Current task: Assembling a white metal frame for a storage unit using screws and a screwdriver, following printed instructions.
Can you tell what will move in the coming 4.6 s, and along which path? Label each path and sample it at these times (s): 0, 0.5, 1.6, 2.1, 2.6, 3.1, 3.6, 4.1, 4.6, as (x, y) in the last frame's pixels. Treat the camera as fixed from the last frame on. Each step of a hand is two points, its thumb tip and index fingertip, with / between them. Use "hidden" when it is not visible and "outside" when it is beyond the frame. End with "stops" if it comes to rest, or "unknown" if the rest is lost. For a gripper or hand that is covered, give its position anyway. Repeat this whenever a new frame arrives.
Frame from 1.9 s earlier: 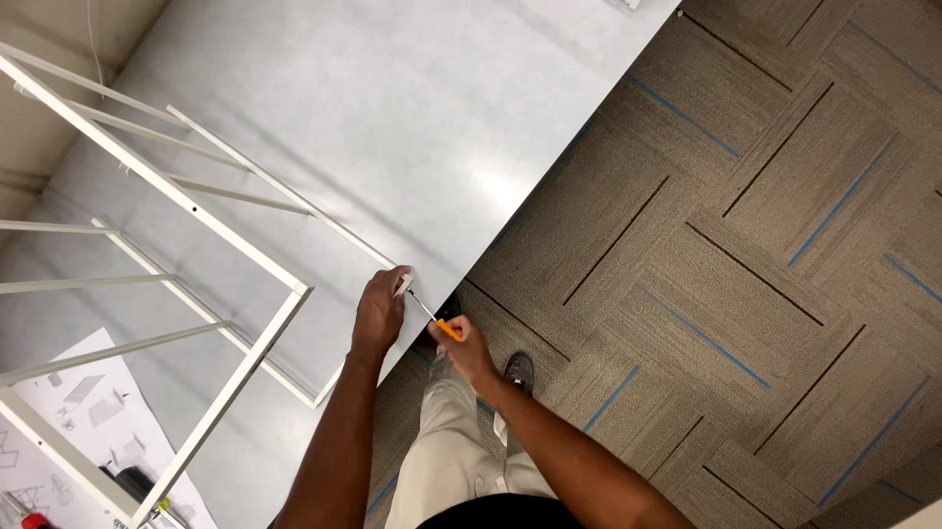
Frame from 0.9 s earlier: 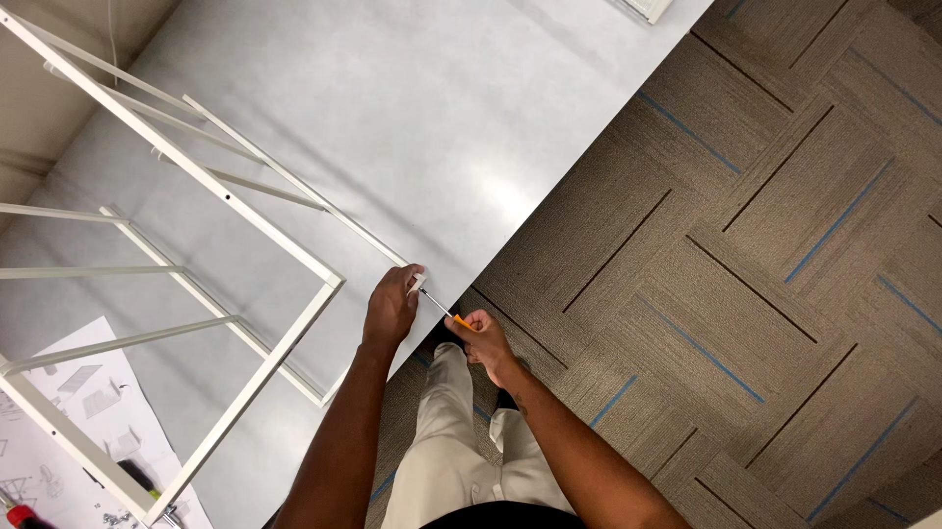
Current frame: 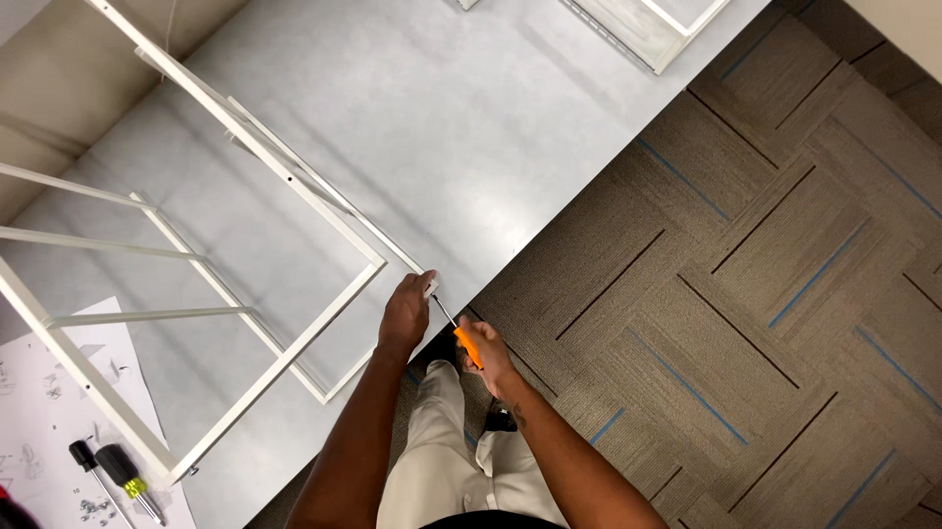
orange-handled screwdriver: (459, 332) (474, 381) (336, 445) (266, 485) (299, 473) (296, 495) (272, 518) (400, 512) (461, 449)
small silver screw: hidden hidden hidden hidden hidden (104, 500) (189, 479) (337, 468) (407, 408)
left hand: (424, 300)/(434, 275) (408, 419)/(408, 389) (124, 528)/(121, 520) (112, 500)/(109, 498) (136, 494)/(123, 492) (107, 509)/(112, 508) (179, 495)/(196, 469) (324, 477)/(342, 445) (401, 405)/(412, 389)
right hand: (467, 315)/(461, 337) (477, 383)/(475, 387) (329, 457)/(342, 446) (254, 499)/(270, 487) (286, 485)/(303, 474) (284, 508)/(299, 499) outside/(270, 505) outside/(388, 488) (449, 471)/(438, 437)

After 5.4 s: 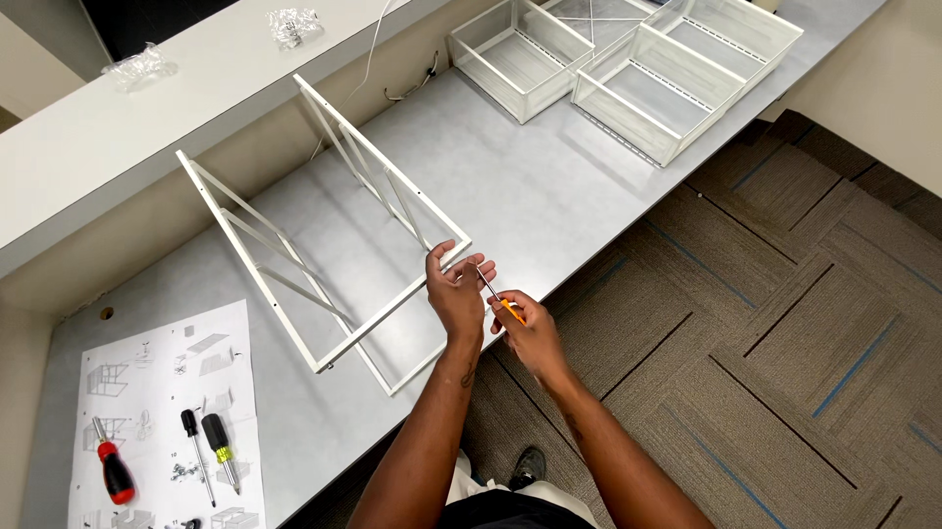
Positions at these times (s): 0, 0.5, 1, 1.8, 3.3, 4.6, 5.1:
orange-handled screwdriver: (503, 301) (498, 290) (496, 286) (481, 292) (487, 283) (487, 280) (493, 287)
small silver screw: (475, 264) (466, 252) (464, 248) stops
left hand: (471, 262)/(451, 245) (464, 256)/(452, 243) (453, 256)/(448, 238) (450, 248)/(460, 224) stops
right hand: (495, 306)/(489, 302) (489, 294)/(484, 293) (492, 298)/(505, 291) (489, 279)/(468, 299) (482, 284)/(479, 293) (481, 284)/(485, 270) (492, 274)/(479, 275)

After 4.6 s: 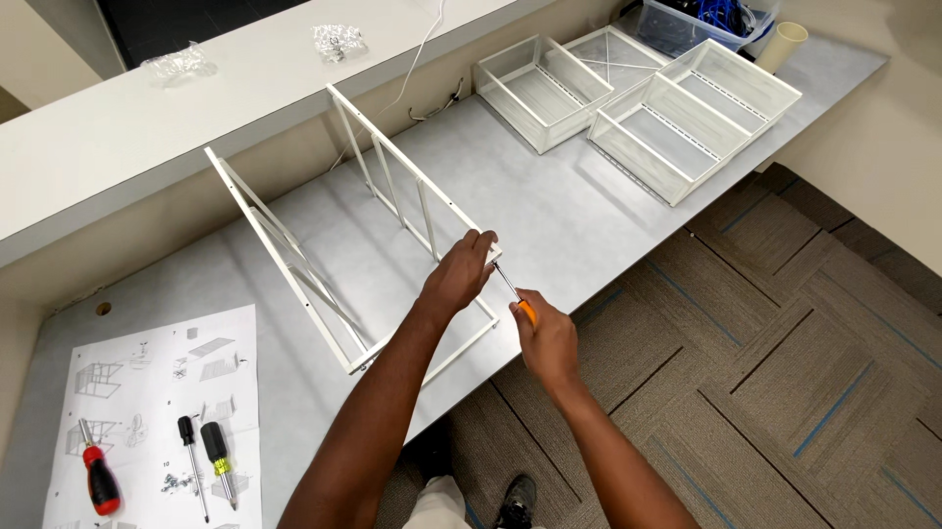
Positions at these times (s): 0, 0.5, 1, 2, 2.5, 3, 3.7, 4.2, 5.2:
orange-handled screwdriver: (521, 301) (527, 308) (490, 417) outside outside outside (331, 519) (342, 522) (377, 503)
small silver screw: hidden hidden hidden hidden hidden hidden (294, 496) (306, 493) (326, 477)
left hand: (488, 269)/(493, 239) (488, 269)/(497, 243) (478, 424)/(478, 404) (191, 524)/(198, 508) (210, 494)/(213, 479) (183, 490)/(201, 493) (305, 497)/(306, 492) (300, 495)/(305, 484) (322, 484)/(330, 470)
right hand: (516, 304)/(519, 291) (528, 296)/(513, 296) (486, 406)/(478, 412) outside outside outside outside/(327, 509) outside/(334, 512) (368, 520)/(370, 506)

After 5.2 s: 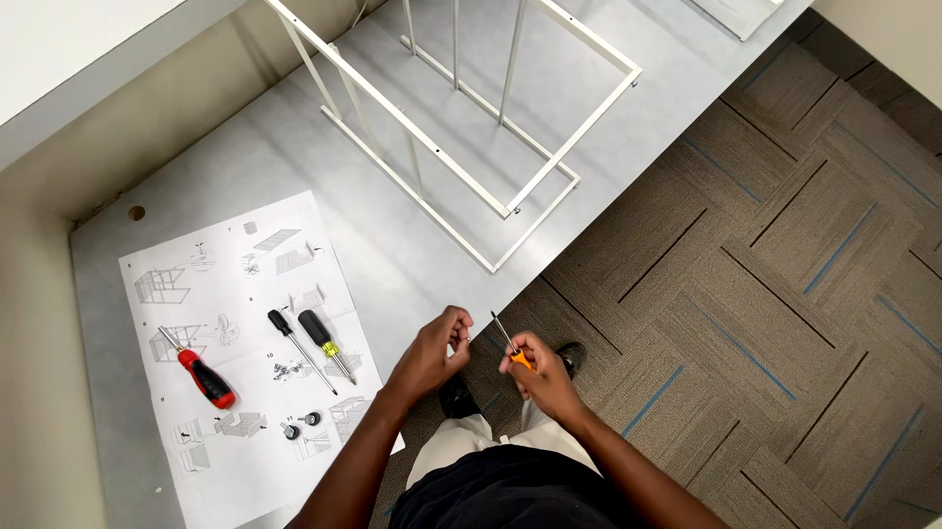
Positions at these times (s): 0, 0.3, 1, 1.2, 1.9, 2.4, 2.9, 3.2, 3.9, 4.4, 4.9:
orange-handled screwdriver: (515, 353) (514, 335) (534, 269) (537, 241) (539, 256) (530, 292) (537, 305) (541, 299) (537, 286) hidden hidden
small silver screw: (465, 335) (500, 327) hidden hidden hidden (519, 279) (510, 282) (509, 284) (516, 278) (512, 265) (512, 269)
left hand: (463, 342)/(468, 328) (499, 337)/(505, 317) (491, 290)/(504, 272) (470, 271)/(493, 260) (500, 277)/(517, 244) (520, 280)/(520, 276) (502, 279)/(504, 281) (504, 279)/(505, 281) (509, 281)/(509, 284) (498, 266)/(517, 241) (493, 280)/(509, 269)
right hand: (511, 367)/(509, 356) (500, 344)/(500, 337) (527, 276)/(525, 269) (534, 245)/(530, 231) (526, 258)/(527, 250) (517, 284)/(516, 284) (527, 299)/(521, 292) (535, 294)/(524, 283) (529, 280)/(516, 270) (523, 275)/(513, 264) (519, 277)/(511, 270)

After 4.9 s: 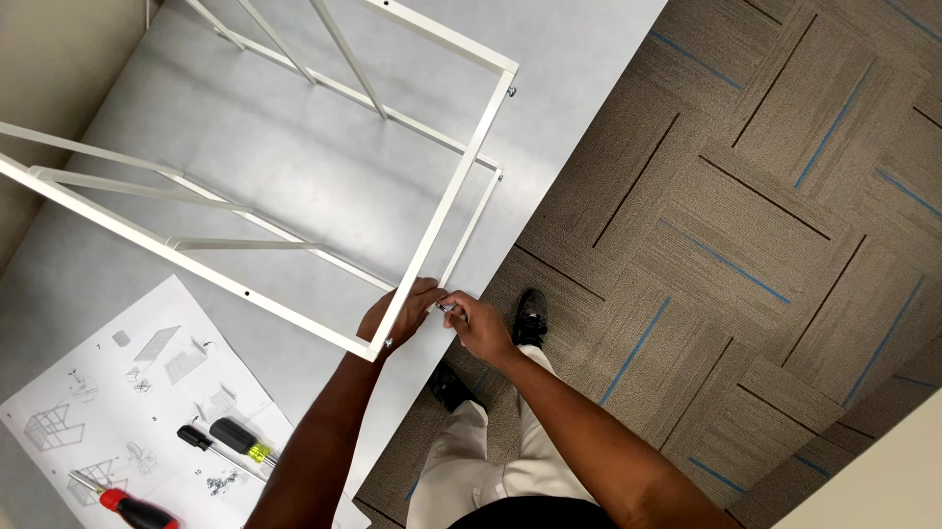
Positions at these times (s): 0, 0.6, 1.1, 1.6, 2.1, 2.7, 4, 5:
orange-handled screwdriver: hidden (467, 319) (462, 315) (483, 323) (490, 319) stops
left hand: (428, 313)/(443, 296) (432, 312)/(447, 292) (448, 307)/(446, 298) (449, 302)/(446, 301) (449, 299)/(448, 296) (437, 308)/(451, 289) stops
right hand: (451, 315)/(442, 306) (450, 310)/(456, 313) (451, 314)/(452, 314) (460, 315)/(471, 309) (490, 329)/(503, 320) (507, 313)/(497, 327) (508, 316)/(507, 314) (506, 309)/(500, 317)

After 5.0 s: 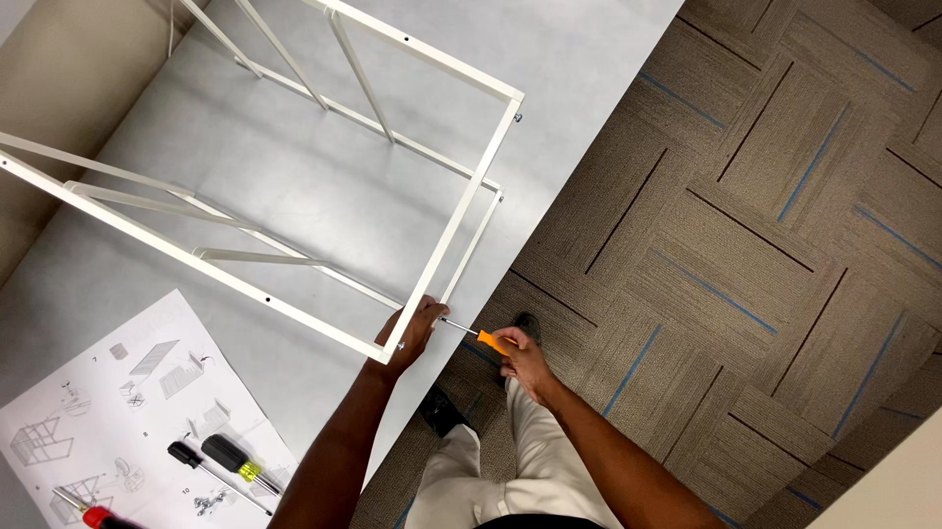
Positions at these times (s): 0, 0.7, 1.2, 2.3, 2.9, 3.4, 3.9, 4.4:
orange-handled screwdriver: (483, 336) (484, 336) (482, 333) (518, 346) (507, 366) (500, 369) (517, 372) (526, 345)
white metal frame: (318, 181) (318, 181) (318, 181) (299, 197) (293, 218) (295, 252) (280, 279) (215, 357)
left hand: (432, 327)/(447, 309) (431, 329)/(446, 311) (431, 328)/(444, 311) (432, 337)/(441, 326) (412, 360)/(414, 343) (388, 395)/(395, 370) (386, 429)/(372, 404) (321, 518)/(264, 477)
right hand: (501, 329)/(494, 337) (489, 335)/(497, 337) (483, 339)/(493, 336) (519, 344)/(518, 351) (514, 364)/(508, 371) (497, 376)/(490, 376) (495, 358)/(485, 372) (502, 332)/(517, 263)

